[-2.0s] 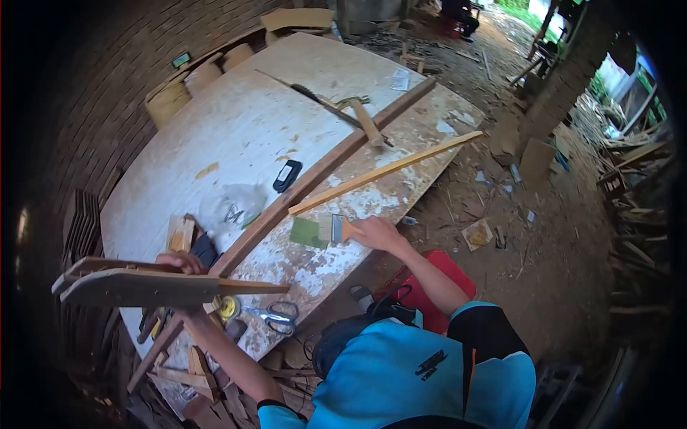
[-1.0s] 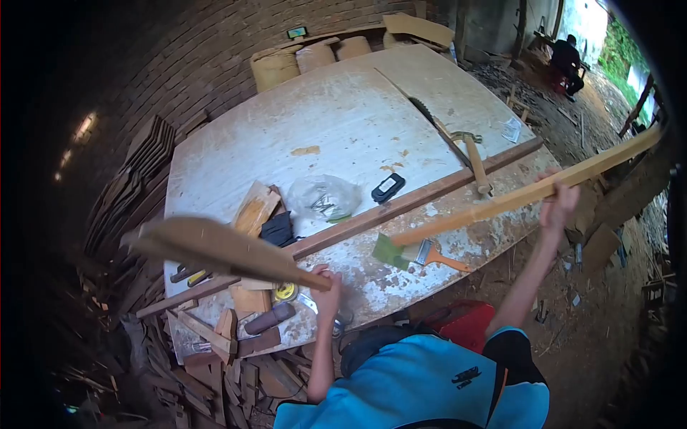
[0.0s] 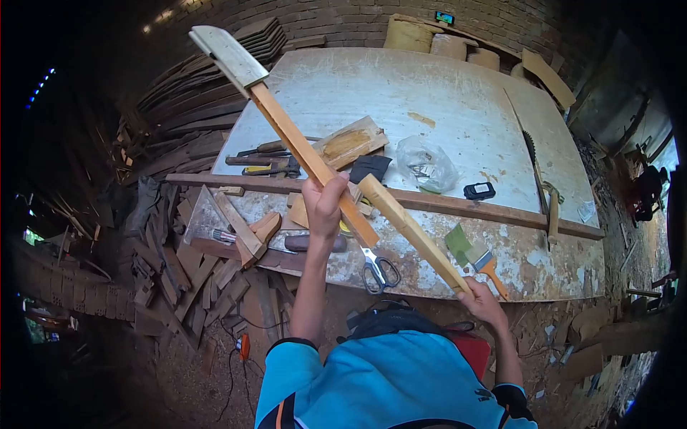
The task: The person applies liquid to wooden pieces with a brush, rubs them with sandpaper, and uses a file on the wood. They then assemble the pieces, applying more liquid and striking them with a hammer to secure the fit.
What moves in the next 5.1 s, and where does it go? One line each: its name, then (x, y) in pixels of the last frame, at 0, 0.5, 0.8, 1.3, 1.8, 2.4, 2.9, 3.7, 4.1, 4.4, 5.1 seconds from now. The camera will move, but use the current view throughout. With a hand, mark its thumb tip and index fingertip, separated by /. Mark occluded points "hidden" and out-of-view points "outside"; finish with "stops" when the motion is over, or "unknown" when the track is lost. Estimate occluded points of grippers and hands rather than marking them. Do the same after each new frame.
wooden assembly with flat plates on a stick: (284, 127) (270, 146) (272, 146) (311, 158) (326, 172) (332, 184) (352, 179) stops
long pale wooden strip: (432, 249) (441, 263) (443, 267) (465, 269) (460, 272) (456, 267) (442, 260) (320, 301) (307, 329) (297, 349) (275, 376)
left hand: (343, 175)/(343, 184) (344, 184)/(342, 160) (345, 189)/(340, 161) (345, 197)/(337, 195) (356, 211)/(345, 208) (362, 207)/(351, 203) (350, 248)/(354, 242) (223, 292)/(246, 268) unknown
right hand: (460, 294)/(458, 286) (461, 294)/(464, 275) (458, 295)/(461, 276) (470, 289)/(477, 287) (461, 289)/(469, 286) (461, 287)/(466, 273) (454, 290)/(460, 278) (431, 282)/(441, 272) unknown

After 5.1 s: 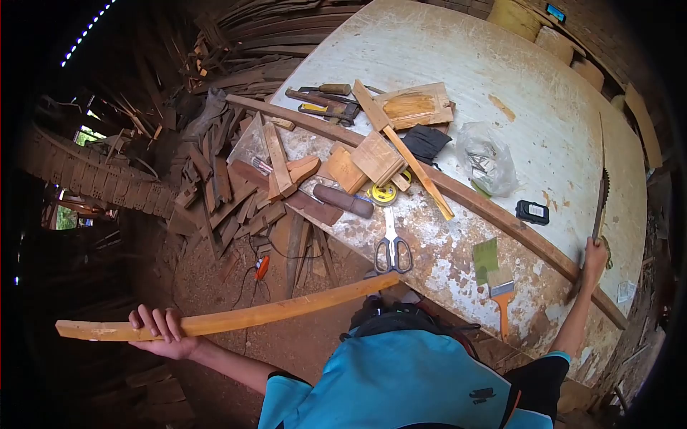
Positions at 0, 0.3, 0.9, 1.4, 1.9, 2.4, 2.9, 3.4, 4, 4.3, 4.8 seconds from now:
long pale wooden strip: (236, 319) (183, 315) (207, 237) (320, 330) outside outside (579, 401) (594, 377) (599, 380) (601, 376) (600, 375)
long flat metal file blade: (596, 231) (595, 228) (457, 347) (403, 413) outside outside outside outside (596, 418) (599, 412) (600, 407)
left hand: (125, 337)/(139, 325) (115, 326)/(136, 309) (194, 259)/(228, 247) (311, 334)/(329, 332) outside outside (577, 412)/(583, 403) (593, 388)/(598, 383) (596, 394)/(598, 386) stops
right hand: (590, 240)/(593, 244) (595, 215)/(594, 219) (429, 367)/(431, 365) (387, 423)/(385, 421) outside outside outside outside outside/(591, 426) outside/(594, 422) (587, 428)/(594, 420)

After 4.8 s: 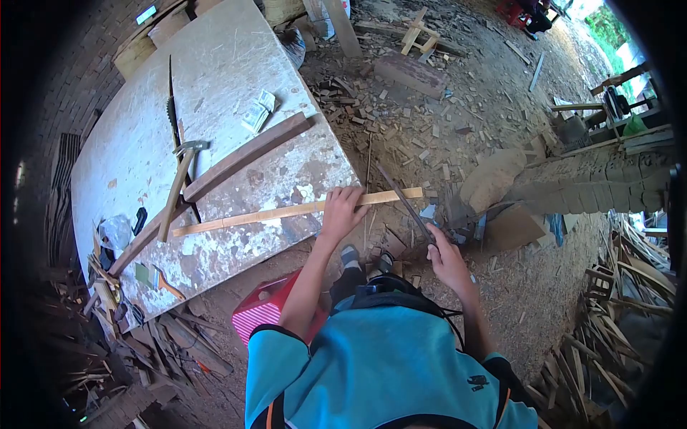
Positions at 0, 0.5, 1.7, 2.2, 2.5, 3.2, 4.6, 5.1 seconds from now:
long pale wooden strip: (297, 209) (291, 209) (299, 206) (313, 196) (310, 196) (293, 200) stops
long flat metal file blade: (409, 207) (418, 200) (406, 207) (411, 181) (403, 174) (364, 174) (405, 186) (408, 191)
left hand: (367, 207)/(359, 197) (367, 198)/(365, 184) (369, 195)/(346, 196) (373, 186)/(348, 187) (371, 187)/(346, 186) (369, 189)/(345, 186) (376, 191)/(348, 188) (379, 192)/(350, 188)
right hand: (432, 248)/(431, 226) (431, 243)/(432, 225) (439, 247)/(431, 222) (464, 218)/(441, 190) (460, 207)/(434, 182) (407, 192)/(386, 174) (434, 209)/(414, 185) (430, 205)/(427, 198)

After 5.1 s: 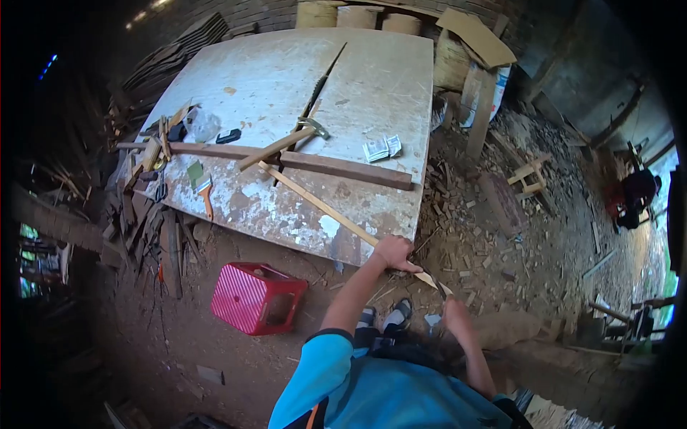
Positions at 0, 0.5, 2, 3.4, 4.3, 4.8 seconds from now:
long pale wooden strip: (356, 230) (362, 232) (374, 240) (382, 243) (384, 244) (379, 245)
long flat metal file blade: (439, 287) (437, 284) (437, 264) (437, 283) (464, 297) (453, 307)
left hand: (419, 273)/(402, 254) (420, 272)/(402, 256) (422, 271)/(405, 255) (421, 270)/(402, 253) (430, 276)/(413, 262) (390, 232)/(371, 214)
right hand: (446, 308)/(447, 302) (442, 311)/(446, 309) (442, 308)/(449, 285) (448, 324)/(449, 321) (457, 334)/(458, 326) (453, 355)/(460, 326)

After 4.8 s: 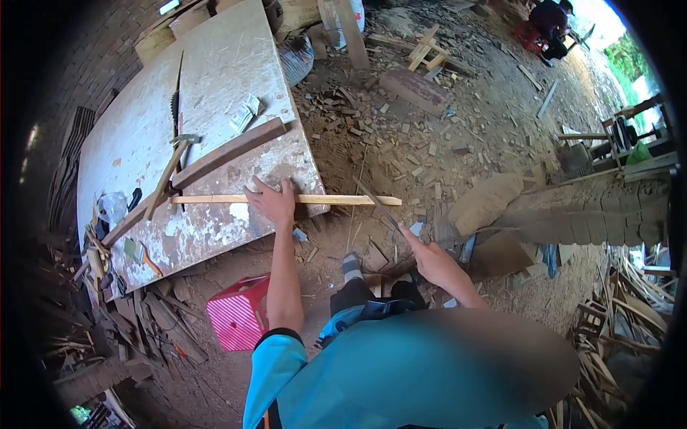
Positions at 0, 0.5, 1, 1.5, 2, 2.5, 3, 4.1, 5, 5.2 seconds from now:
long flat metal file blade: (384, 210) (383, 201) (381, 198) (360, 188) (362, 193) (381, 201) (368, 192) (386, 204) (358, 186) (380, 201)
left hand: (285, 180)/(258, 177) (269, 188)/(255, 185) stops
right hand: (420, 258)/(405, 225) (432, 244)/(410, 214) (423, 233)/(397, 204) (402, 214)/(377, 189) (407, 220)/(382, 199) (417, 226)/(393, 202) (416, 232)/(393, 203) (419, 245)/(405, 214) (401, 228)/(382, 199) (416, 238)/(399, 208)

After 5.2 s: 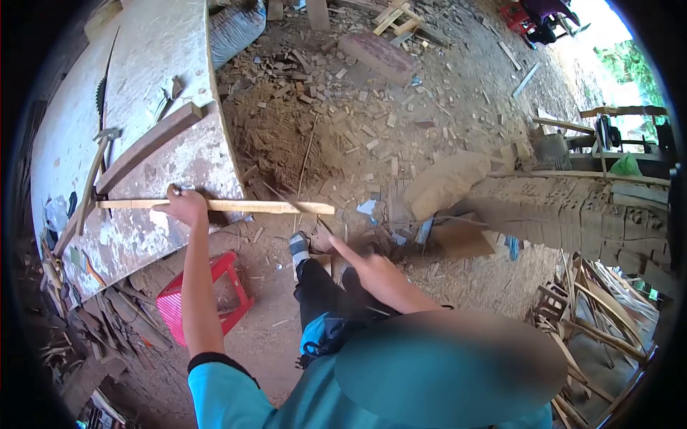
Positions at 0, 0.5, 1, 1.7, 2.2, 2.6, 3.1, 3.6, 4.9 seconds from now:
long pale wooden strip: (213, 205) (211, 205) (207, 204) (203, 205) (205, 205) (203, 206) (197, 208) (195, 215) (184, 216)
long flat metal file blade: (304, 214) (279, 196) (302, 210) (297, 209) (308, 214) (337, 240) (359, 175) (331, 174) (191, 164)
left hand: (180, 191)/(170, 185) (181, 192)/(170, 184) (183, 191)/(171, 185) (183, 194)/(171, 186) (182, 192)/(171, 186) (182, 194)/(169, 186) (193, 191)/(172, 182) (269, 215)/(269, 203) (253, 213)/(245, 205)
right hand: (351, 261)/(328, 226) (341, 250)/(315, 216) (342, 255)/(316, 223) (346, 266)/(317, 228) (350, 258)/(320, 227) (403, 295)/(378, 254) (346, 206)/(350, 207) (315, 186)/(317, 187) (288, 168)/(303, 189)

